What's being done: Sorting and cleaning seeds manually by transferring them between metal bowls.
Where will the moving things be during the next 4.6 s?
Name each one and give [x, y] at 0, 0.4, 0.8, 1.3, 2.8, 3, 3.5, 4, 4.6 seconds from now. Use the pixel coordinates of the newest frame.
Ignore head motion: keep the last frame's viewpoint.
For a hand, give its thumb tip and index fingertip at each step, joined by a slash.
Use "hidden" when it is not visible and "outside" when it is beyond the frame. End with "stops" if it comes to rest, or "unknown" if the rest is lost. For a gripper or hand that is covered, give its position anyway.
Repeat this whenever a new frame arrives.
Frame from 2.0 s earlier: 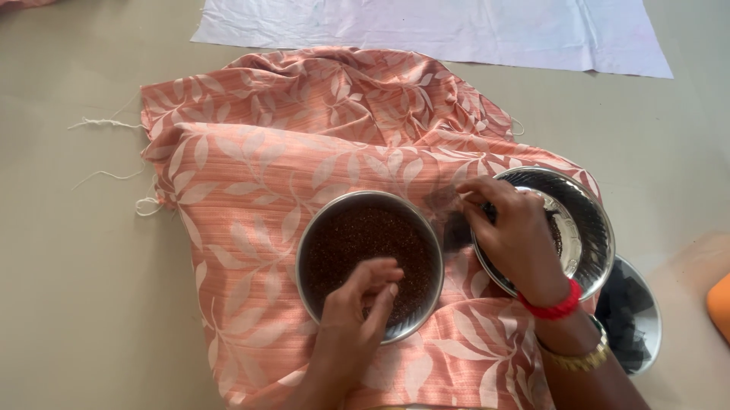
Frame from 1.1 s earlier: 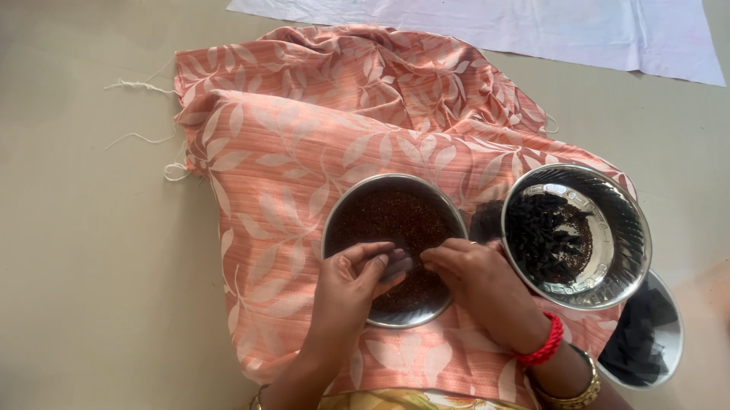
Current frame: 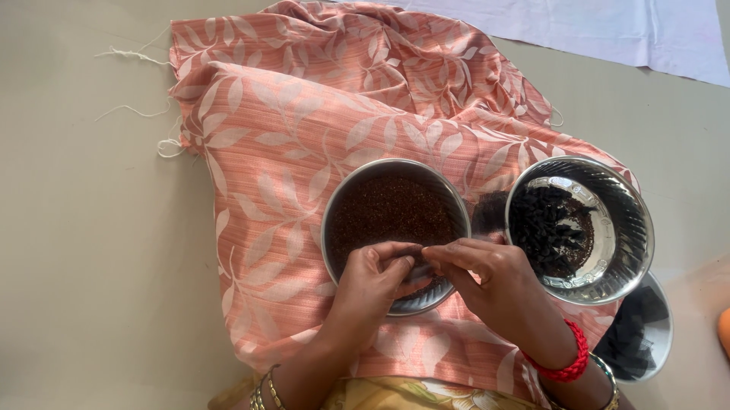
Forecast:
small black mesh fabric piece: [416, 266] [413, 261] [415, 262] [421, 262] [428, 266] [438, 267] [443, 273] [444, 272] [444, 280]
left hand: [412, 254]/[426, 250] [401, 248]/[417, 245] [406, 253]/[420, 251] [413, 258]/[426, 261] [425, 268]/[420, 256] [435, 278]/[431, 248] [434, 277]/[437, 263] [435, 275]/[437, 269] [434, 285]/[433, 274]
right hand: [442, 265]/[428, 251] [445, 271]/[439, 244] [429, 274]/[425, 261] [436, 267]/[434, 254] [437, 273]/[431, 261] [447, 271]/[437, 261] [450, 274]/[440, 266] stops

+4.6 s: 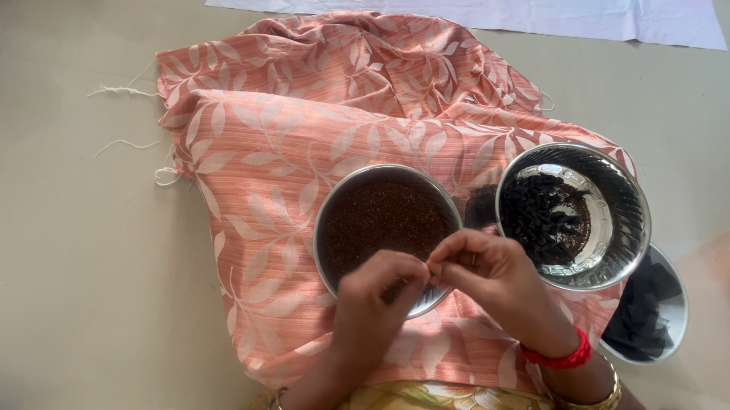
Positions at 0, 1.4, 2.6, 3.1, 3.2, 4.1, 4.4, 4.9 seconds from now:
left hand: [423, 282]/[421, 272] [415, 275]/[421, 277] [418, 285]/[421, 279] [418, 338]/[435, 316] [426, 320]/[440, 301] [415, 262]/[413, 238] [390, 257]/[392, 242] [395, 258]/[399, 247]
right hand: [442, 269]/[434, 261] [431, 296]/[421, 282] [440, 295]/[429, 280] [450, 285]/[440, 272] [451, 286]/[438, 269] [547, 217]/[551, 201] [487, 216]/[473, 195] [454, 204]/[453, 201]

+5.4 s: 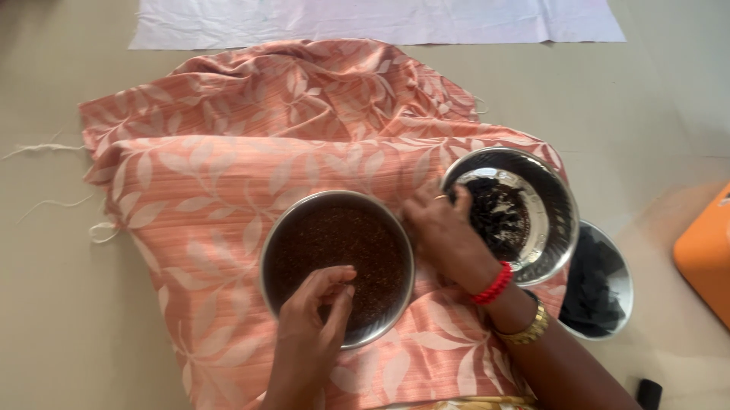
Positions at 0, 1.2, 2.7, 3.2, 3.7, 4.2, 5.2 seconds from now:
small black mesh fabric piece: hidden [343, 282] [353, 294] [361, 300] [359, 294] [361, 298] [364, 290]
left hand: [349, 290]/[353, 275] [323, 275]/[335, 263] [346, 285]/[361, 276] [357, 290]/[371, 278] [346, 285]/[362, 275] [350, 286]/[365, 279] [353, 289]/[368, 283]
right hand: [416, 228]/[406, 214] [369, 284]/[363, 276] [376, 302]/[360, 285] [370, 296]/[372, 287] [382, 321]/[367, 291] [379, 306]/[375, 281] [377, 305]/[371, 294]

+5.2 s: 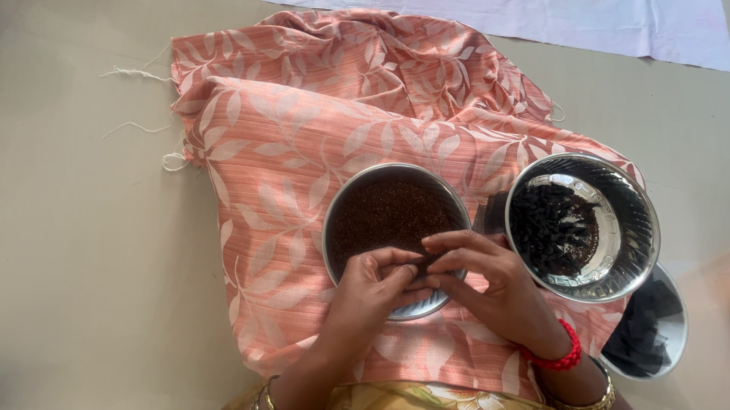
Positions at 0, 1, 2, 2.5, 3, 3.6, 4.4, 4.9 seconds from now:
small black mesh fabric piece: [423, 266] [429, 266] [431, 274] [424, 266] [439, 267] [435, 266] [437, 274] [429, 275]
left hand: [412, 263]/[426, 261] [418, 264]/[434, 266] [424, 276]/[420, 268] [426, 275]/[424, 258] [425, 273]/[421, 241] [424, 266]/[427, 259] [425, 272]/[430, 267] [421, 268]/[425, 261]
right hand: [436, 283]/[433, 270] [443, 270]/[443, 262] [440, 278]/[434, 266] [432, 277]/[430, 264] [449, 269]/[435, 254] [442, 274]/[429, 258] [442, 276]/[435, 270] [439, 276]/[432, 270]

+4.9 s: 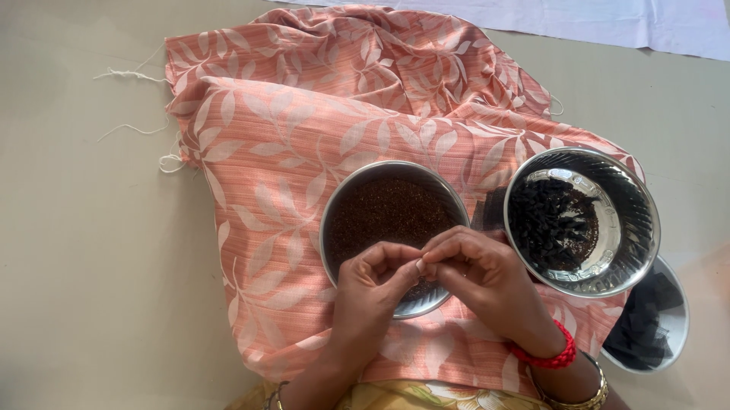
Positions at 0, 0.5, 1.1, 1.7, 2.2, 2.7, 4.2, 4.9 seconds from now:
small black mesh fabric piece: [427, 271] [433, 263] hidden hidden [441, 279] [442, 281] [427, 278] hidden
left hand: [419, 264]/[422, 257] [429, 274]/[428, 257] [423, 272]/[427, 272] [437, 295]/[438, 282] [427, 280]/[427, 275] [442, 304]/[442, 293] [423, 289]/[413, 278] [413, 281]/[419, 284]
right hand: [437, 272]/[429, 266] [448, 259]/[448, 251] [437, 285]/[434, 272] [452, 271]/[446, 260] [439, 296]/[435, 250] [452, 267]/[443, 254] [435, 292]/[423, 260] [430, 296]/[422, 280]

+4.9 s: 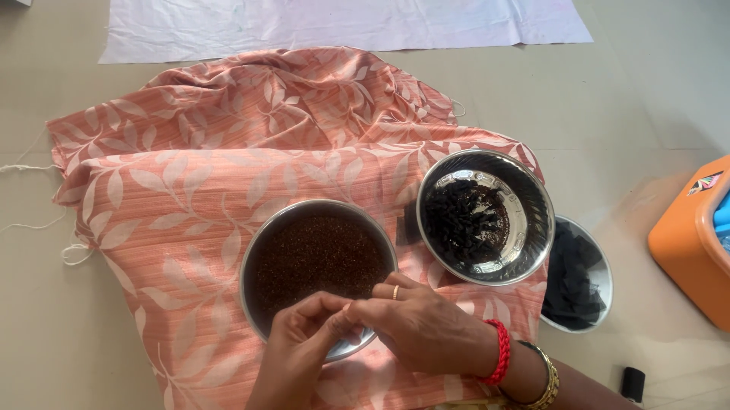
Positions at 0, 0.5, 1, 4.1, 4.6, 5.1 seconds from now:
right hand: [366, 325]/[352, 312] [454, 240]/[458, 209] [452, 235]/[449, 215] [360, 264]/[353, 248] [369, 270]/[353, 248] [367, 255]/[360, 234]

